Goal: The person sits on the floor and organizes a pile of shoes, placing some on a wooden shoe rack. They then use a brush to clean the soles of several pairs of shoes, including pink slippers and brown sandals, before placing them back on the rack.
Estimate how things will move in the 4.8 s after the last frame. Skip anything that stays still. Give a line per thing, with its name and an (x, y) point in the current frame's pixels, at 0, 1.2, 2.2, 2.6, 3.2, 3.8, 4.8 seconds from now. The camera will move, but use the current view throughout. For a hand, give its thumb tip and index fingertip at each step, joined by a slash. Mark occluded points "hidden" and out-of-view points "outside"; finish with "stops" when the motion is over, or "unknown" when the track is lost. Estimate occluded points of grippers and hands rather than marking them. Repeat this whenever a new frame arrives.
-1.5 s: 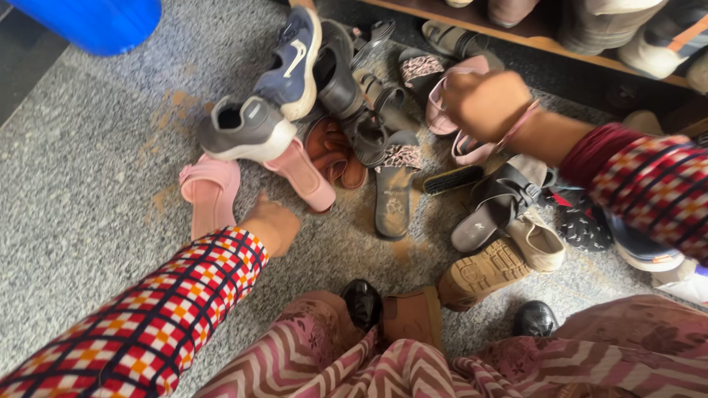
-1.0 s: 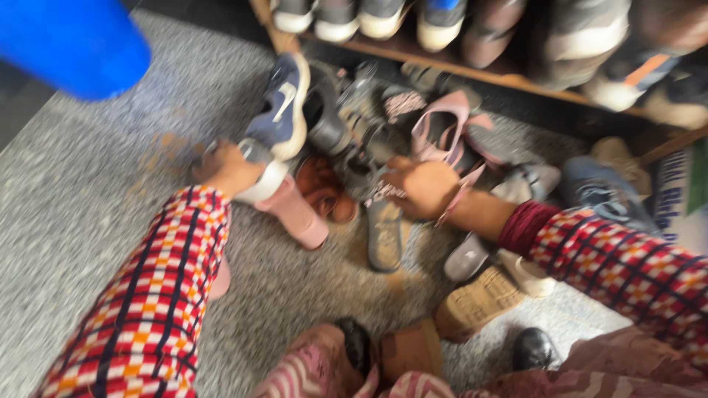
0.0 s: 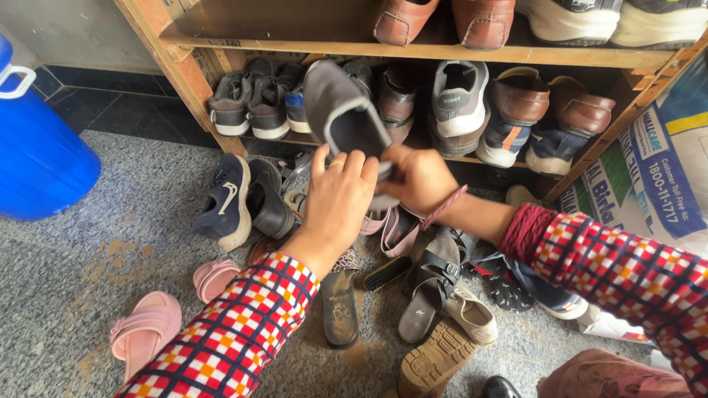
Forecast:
grey sneaker with white sole: (348, 122) (401, 101) (413, 81) (409, 86) (414, 82) (416, 82) hidden
blue sneaker with orange heel tab: (548, 290) (548, 290) (548, 290) (548, 290) (548, 290) hidden (530, 255)
left hand: (365, 180)/(368, 172) (329, 217)/(343, 188) (330, 222)/(342, 197) (317, 231)/(327, 209) (314, 233)/(323, 215) (311, 243)/(322, 222) (389, 281)/(412, 259)
right hand: (380, 188)/(382, 161) (392, 118)/(412, 106) (384, 118)/(408, 87) (394, 129)/(412, 89) (389, 130)/(413, 87) (396, 118)/(418, 90) (578, 332)/(571, 322)

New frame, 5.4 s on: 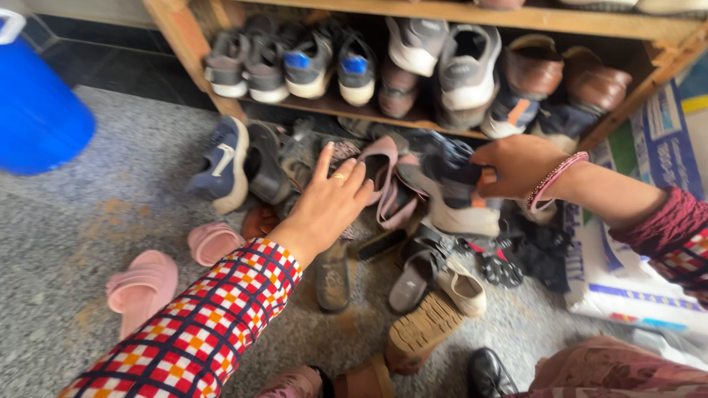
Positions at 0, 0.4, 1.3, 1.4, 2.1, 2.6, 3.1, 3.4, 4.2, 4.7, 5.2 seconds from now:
blue sneaker with orange heel tab: (456, 182) (264, 73) (243, 32) (254, 26) (218, 19) stops
navy sneaker with white logo: (222, 164) (222, 164) (220, 143) (223, 151) (212, 149) (157, 48) (176, 10) (195, 29) (175, 25) stops
black lace-up dress shoe: hidden hidden (196, 131) (196, 131) (196, 131) (196, 131) (196, 131) hidden hidden hidden (222, 158)
left hand: (352, 202)/(365, 180) (266, 166)/(276, 137) (232, 167)/(218, 152) (236, 184)/(224, 172) (211, 162)/(211, 157) (159, 74)/(157, 64) (182, 33)/(179, 23) (199, 34)/(178, 19) (215, 64)/(202, 50) (234, 90)/(213, 62) (233, 197)/(234, 194)
right hand: (477, 197)/(480, 175) (326, 110)/(327, 88) (272, 44)/(278, 29) (282, 36)/(288, 20) (294, 139)/(295, 125) (312, 131)/(314, 115) (306, 120)/(308, 104) (305, 125)/(304, 111) (310, 154)/(311, 142) (312, 171)/(314, 161) (269, 203)/(263, 166)

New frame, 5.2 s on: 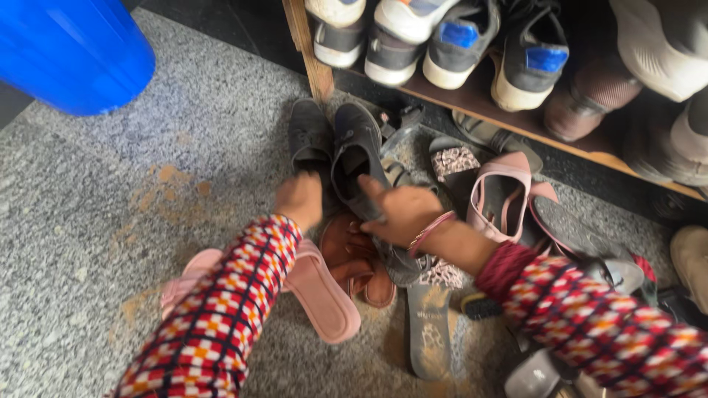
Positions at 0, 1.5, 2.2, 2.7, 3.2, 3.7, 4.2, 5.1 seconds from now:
black lace-up dress shoe: (311, 149) (358, 83) outside outside outside (405, 176) (397, 196) (386, 227)
black lace-up dress shoe: (358, 157) (476, 99) outside outside outside (493, 129) (415, 232) (460, 226)
left hand: (311, 196)/(311, 190) (363, 188)/(372, 170) (382, 12)/(388, 1) outside (427, 65)/(427, 28) (390, 250)/(399, 233) (393, 345)/(404, 337) (387, 296)/(396, 286)
right hand: (369, 229)/(369, 178) (494, 228)/(523, 199) (584, 86)/(650, 34) (608, 82)/(672, 36) (582, 170)/(634, 127) (532, 236)/(554, 206) (411, 299)/(429, 264) (414, 304)/(435, 271)

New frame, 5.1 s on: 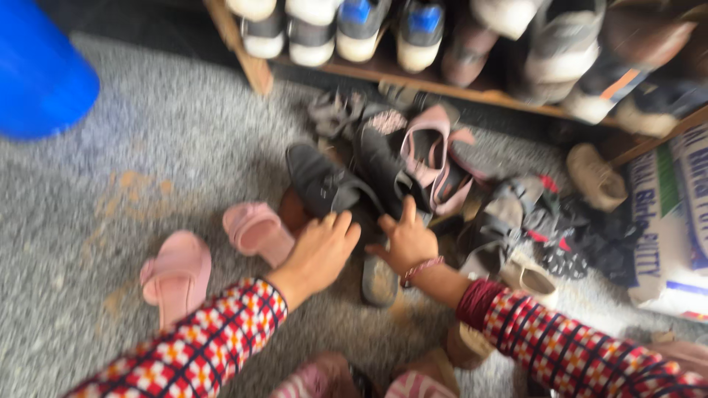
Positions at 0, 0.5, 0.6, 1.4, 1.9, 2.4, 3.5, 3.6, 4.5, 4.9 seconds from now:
black lace-up dress shoe: (323, 185) (327, 187) (328, 190) (351, 102) outside outside outside stops
black lace-up dress shoe: (389, 175) (387, 177) (390, 180) (403, 98) outside outside outside outside hidden hidden
left hand: (341, 247)/(346, 236) (340, 242)/(345, 233) (342, 242)/(345, 235) (302, 37)/(301, 2) outside outside outside outside (343, 148)/(348, 133) (313, 194)/(318, 179)
right hand: (368, 252)/(382, 221) (370, 264)/(377, 242) (368, 262)/(377, 240) (391, 152)/(413, 102) outside outside outside outside (469, 174)/(458, 154) (530, 204)/(518, 182)

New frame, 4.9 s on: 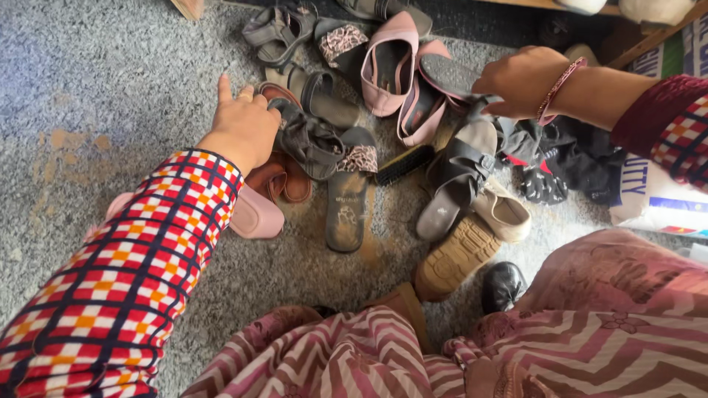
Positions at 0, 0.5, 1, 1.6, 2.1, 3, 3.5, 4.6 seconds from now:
black two-buckle sandal: (459, 177) (459, 177) (464, 147) (449, 132) (384, 29) outside outside hidden
black two-buckle sandal: (481, 116) (481, 116) (481, 116) (481, 116) (481, 116) (481, 116) (481, 116) (455, 145)
left hand: (264, 131)/(269, 115) (364, 159)/(370, 143) (439, 162)/(451, 142) (423, 130)/(423, 112) (350, 7)/(343, 1) outside outside (398, 120)/(406, 102)
right hand: (489, 117)/(477, 95) (487, 116)/(487, 112) (522, 132)/(513, 119) (484, 155)/(501, 156) (415, 93)/(413, 94) outside outside (444, 142)/(436, 129)

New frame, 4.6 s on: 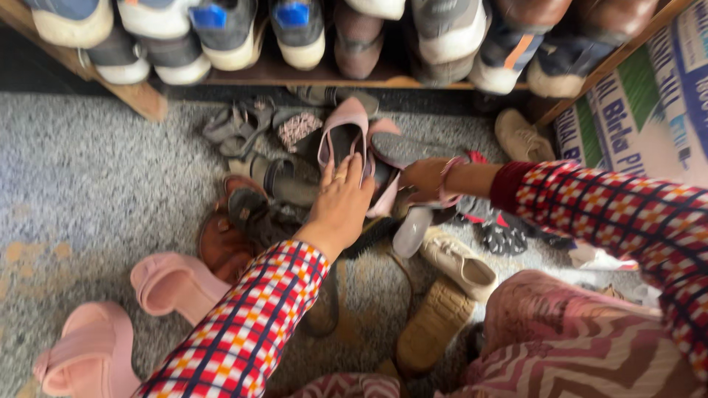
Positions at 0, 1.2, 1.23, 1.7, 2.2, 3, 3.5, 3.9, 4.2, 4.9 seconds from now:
black two-buckle sandal: (420, 216) (431, 201) (428, 200) (388, 186) (359, 173) (288, 150) (294, 132) (236, 31) outside hidden
left hand: (360, 196)/(366, 178) (380, 208)/(380, 192) (382, 210)/(379, 190) (381, 213)/(364, 191) (378, 212)/(338, 186) (279, 164)/(268, 162) (291, 142)/(276, 145) (234, 126)/(205, 73) (205, 141)/(204, 99) (218, 153)/(223, 118)
right hand: (411, 204)/(402, 191) (436, 196)/(426, 186) (432, 197)/(423, 186) (394, 214)/(387, 210) (374, 208)/(368, 203) (347, 198)/(358, 189) (339, 182)/(343, 172) (277, 72)/(278, 84) outside/(249, 10) (258, 30)/(262, 24)

